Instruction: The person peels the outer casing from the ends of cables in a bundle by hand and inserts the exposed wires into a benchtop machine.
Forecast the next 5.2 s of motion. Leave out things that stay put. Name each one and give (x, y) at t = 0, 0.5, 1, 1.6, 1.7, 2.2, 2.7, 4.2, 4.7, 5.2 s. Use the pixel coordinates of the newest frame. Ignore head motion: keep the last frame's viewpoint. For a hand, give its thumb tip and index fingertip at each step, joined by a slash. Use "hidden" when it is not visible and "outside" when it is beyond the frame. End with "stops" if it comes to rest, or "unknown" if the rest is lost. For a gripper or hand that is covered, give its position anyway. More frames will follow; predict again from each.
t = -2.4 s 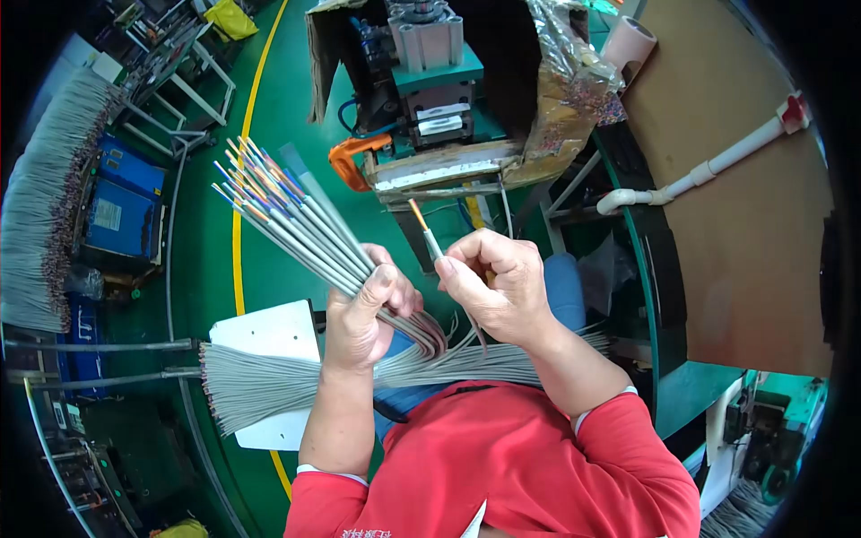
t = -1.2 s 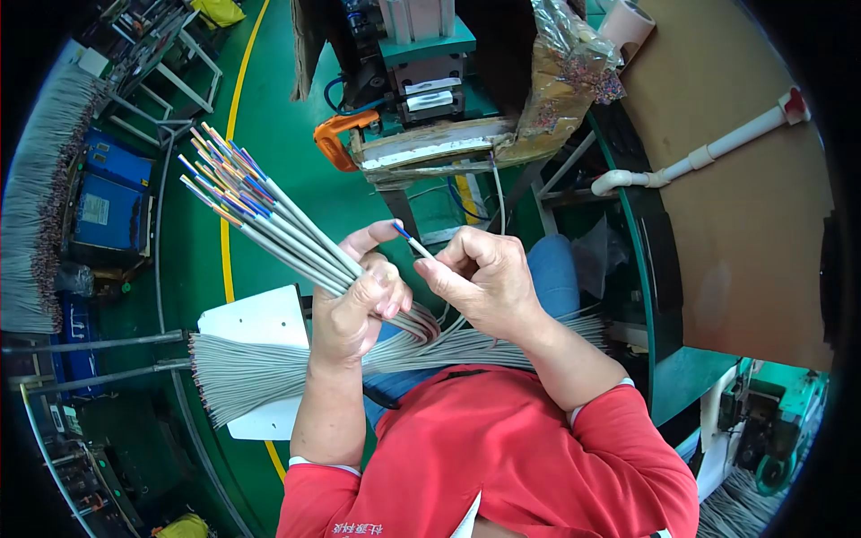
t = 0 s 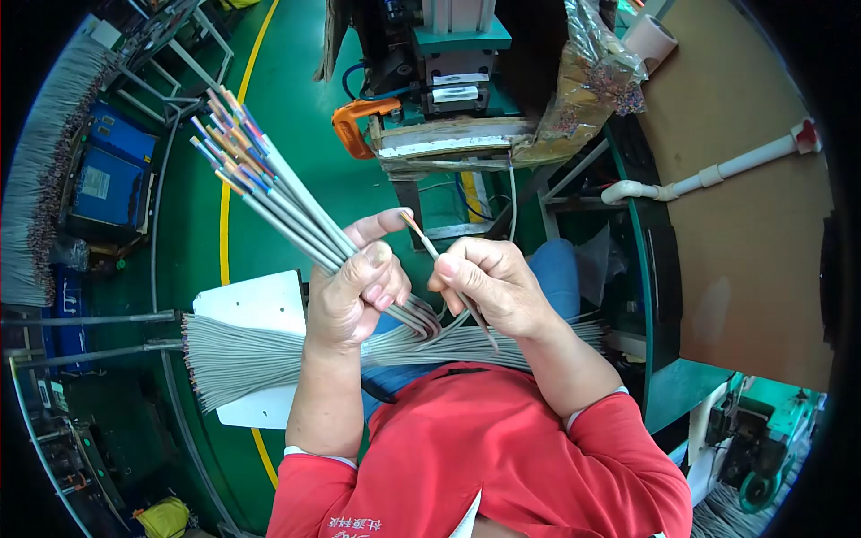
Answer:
bundle of grey cables: (326, 242) (321, 251) (325, 254) (322, 242) (326, 243) (338, 242) (329, 243) (317, 250) (375, 229) (379, 229)
single grey cable: (455, 282) (451, 286) (442, 282) (447, 285) (448, 284) (437, 282) (419, 291) (468, 244) hidden hidden
left hand: (377, 243)/(404, 222) (374, 254)/(378, 230) (393, 270)/(402, 236) (374, 251)/(391, 241) (383, 250)/(393, 243) (413, 258)/(406, 252) (394, 259)/(383, 259) (337, 236)/(336, 266) (423, 251)/(421, 233) (438, 248)/(439, 235)
right hand: (444, 257)/(436, 286) (439, 269)/(438, 286) (434, 276)/(436, 291) (433, 288)/(454, 292) (436, 286)/(455, 292) (425, 291)/(449, 297) (413, 293)/(433, 304) (440, 204)/(453, 219) (434, 209)/(430, 188) (451, 217)/(442, 215)

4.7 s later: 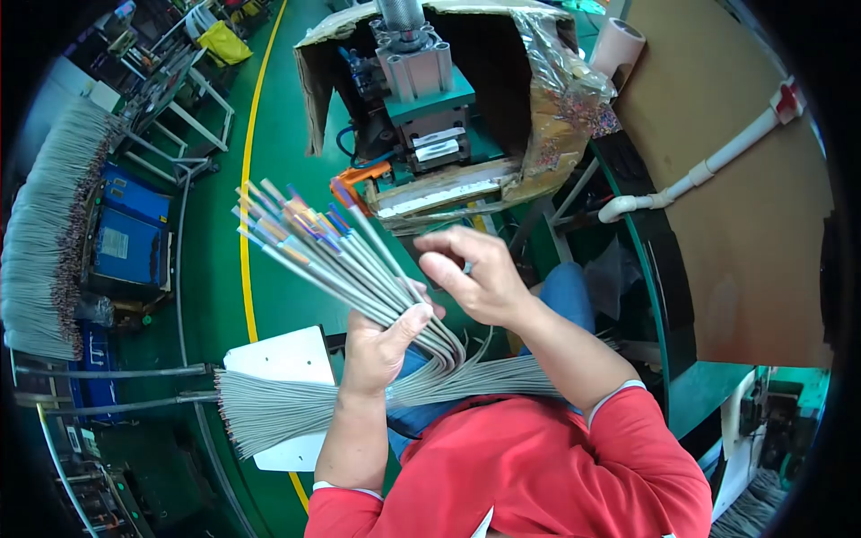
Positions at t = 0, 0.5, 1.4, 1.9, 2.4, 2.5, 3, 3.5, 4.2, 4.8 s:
bundle of grey cables: (377, 293) (381, 293) (349, 296) (340, 298) (347, 300) (348, 300) (363, 305) (365, 310) (368, 314) (370, 316)
single grey cable: hidden (439, 300) (436, 324) (436, 326) (436, 327) (438, 327) (449, 332) (452, 334) (454, 346) (450, 349)
left hand: (421, 308)/(419, 292) (435, 304)/(435, 291) (391, 284)/(403, 277) (384, 284)/(390, 285) (392, 294)/(400, 288) (386, 292)/(398, 286) (403, 301)/(412, 299) (411, 304)/(420, 305) (407, 314)/(415, 308) (409, 319)/(420, 316)
right hand: (428, 268)/(423, 248) (434, 283)/(428, 282) (428, 324)/(442, 330) (430, 324)/(441, 327) (430, 326)/(441, 328) (431, 325)/(441, 327) (429, 307)/(436, 298) (436, 304)/(435, 291) (439, 325)/(425, 307) (435, 332)/(430, 318)

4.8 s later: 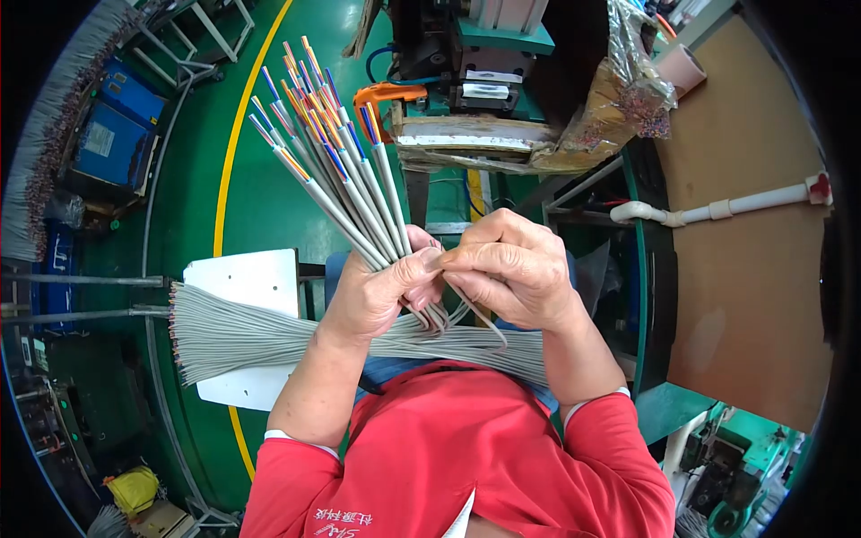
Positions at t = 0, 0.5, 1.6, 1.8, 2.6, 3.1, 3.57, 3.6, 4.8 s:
bundle of grey cables: (379, 239) (370, 242) (373, 240) (377, 236) (313, 226) (317, 227) (325, 227) (326, 228) (412, 248)
single grey cable: (465, 299) (461, 300) (466, 287) (454, 286) (522, 219) (499, 208) (496, 245) (491, 251) hidden
left hand: (427, 253)/(437, 254) (420, 251)/(429, 254) (443, 259)/(433, 253) (434, 256)/(427, 247) (345, 213)/(339, 232) (347, 218)/(343, 235) (367, 223)/(372, 226) (369, 223)/(376, 224) (465, 266)/(466, 240)
right hand: (452, 275)/(453, 256) (471, 260)/(484, 249) (462, 291)/(470, 297) (453, 291)/(461, 298) (513, 147)/(505, 172) (497, 111)/(491, 132) (485, 187)/(483, 207) (479, 202)/(477, 220) (476, 247)/(479, 238)

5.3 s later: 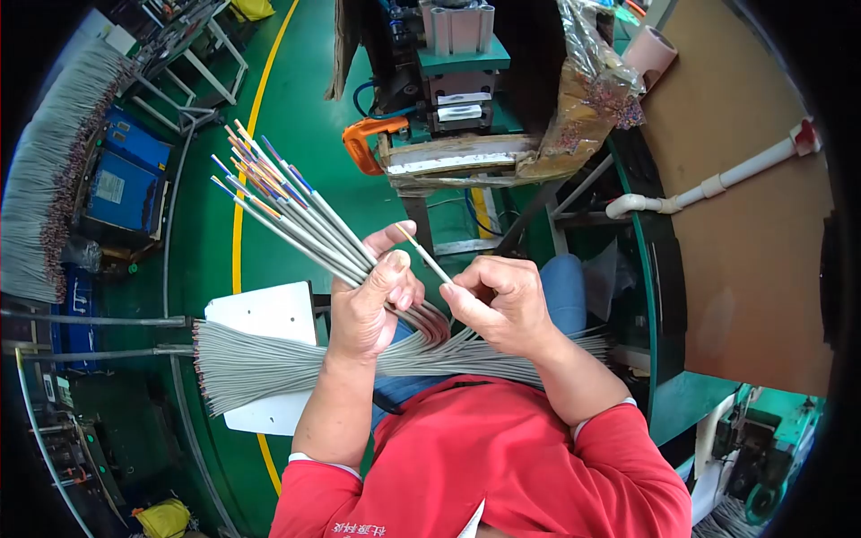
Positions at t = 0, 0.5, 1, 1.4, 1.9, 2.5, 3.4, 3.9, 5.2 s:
bundle of grey cables: (347, 262) (351, 265) (354, 257) (359, 259) (354, 259) (310, 243) (319, 247) (341, 262) (347, 260)
single grey cable: (452, 288) (454, 289) (442, 305) (450, 304) (445, 300) (469, 278) (483, 225) (439, 292) hidden
left hand: (399, 255)/(408, 227) (401, 255)/(413, 240) (401, 257)/(405, 256) (414, 266)/(409, 262) (410, 261)/(401, 267) (339, 226)/(343, 232) (346, 234)/(348, 237) (386, 271)/(409, 228) (391, 261)/(405, 227)
right hand: (449, 289)/(461, 294) (458, 289)/(455, 309) (450, 303)/(447, 323) (455, 302)/(455, 319) (447, 307)/(450, 309) (459, 258)/(464, 276) (476, 143)/(470, 167) (438, 283)/(436, 302) (442, 285)/(461, 289)

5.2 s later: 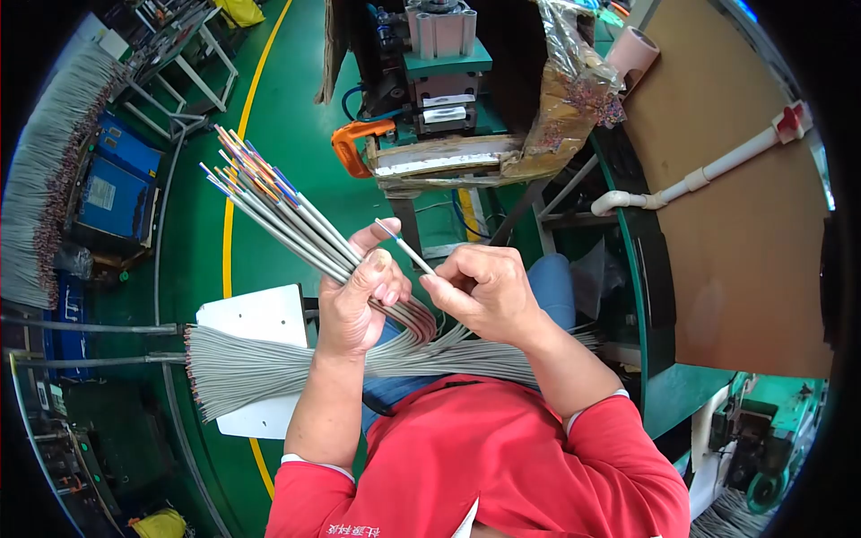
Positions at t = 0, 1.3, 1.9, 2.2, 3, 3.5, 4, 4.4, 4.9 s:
bundle of grey cables: (336, 256) (331, 242) (346, 250) (345, 254) (296, 249) (300, 261) (302, 263) (370, 247) (329, 248)
single grey cable: (437, 280) (437, 287) (439, 288) (422, 295) (455, 263) (470, 220) (474, 232) (525, 205) hidden
left hand: (379, 255)/(392, 224) (367, 232)/(381, 236) (397, 250)/(394, 255) (392, 253)/(386, 258) (324, 230)/(323, 233) (325, 246)/(322, 257) (331, 254)/(328, 257) (410, 266)/(409, 244) (374, 250)/(376, 225)
right hand: (429, 279)/(447, 283) (435, 289)/(441, 296) (435, 293)/(449, 296) (419, 301)/(432, 304) (434, 245)/(449, 258) (456, 142)/(459, 163) (454, 161)/(459, 176) (461, 207)/(468, 199) (424, 256)/(435, 256)

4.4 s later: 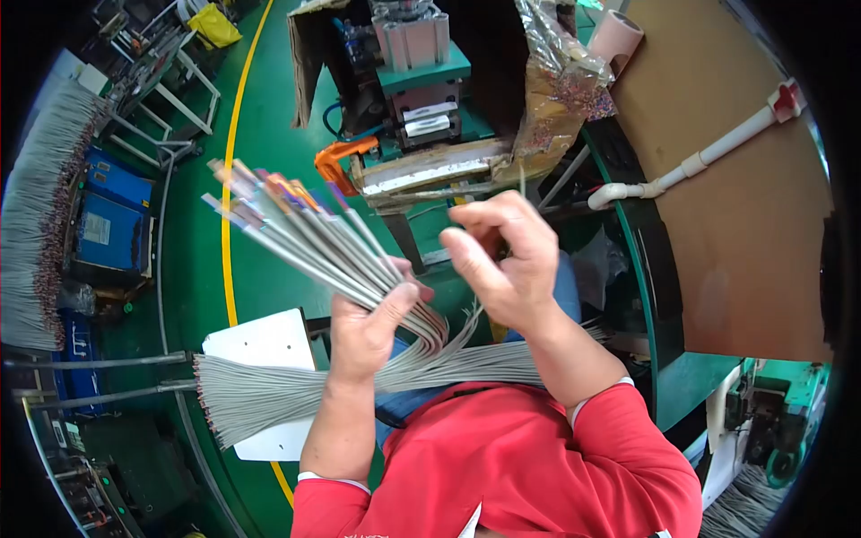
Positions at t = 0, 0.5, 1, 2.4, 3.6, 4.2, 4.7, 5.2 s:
bundle of grey cables: (363, 276) (322, 282) (345, 314) (332, 294) (332, 285) (297, 307) (297, 300) (355, 282)
single grey cable: hidden (427, 285) (429, 302) (423, 319) (435, 284) (452, 233) (455, 240) (493, 229)
left hand: (406, 291)/(403, 268) (367, 281)/(367, 253) (419, 332)/(418, 281) (383, 289)/(387, 283) (379, 279)/(384, 277) (343, 296)/(346, 288) (339, 289)/(347, 284) (397, 285)/(400, 270)
right hand: (451, 230)/(458, 221) (418, 282)/(430, 281) (423, 299)/(442, 301) (421, 317)/(425, 325) (424, 278)/(437, 288) (436, 157)/(440, 175) (439, 159)/(444, 178) (466, 229)/(474, 223)

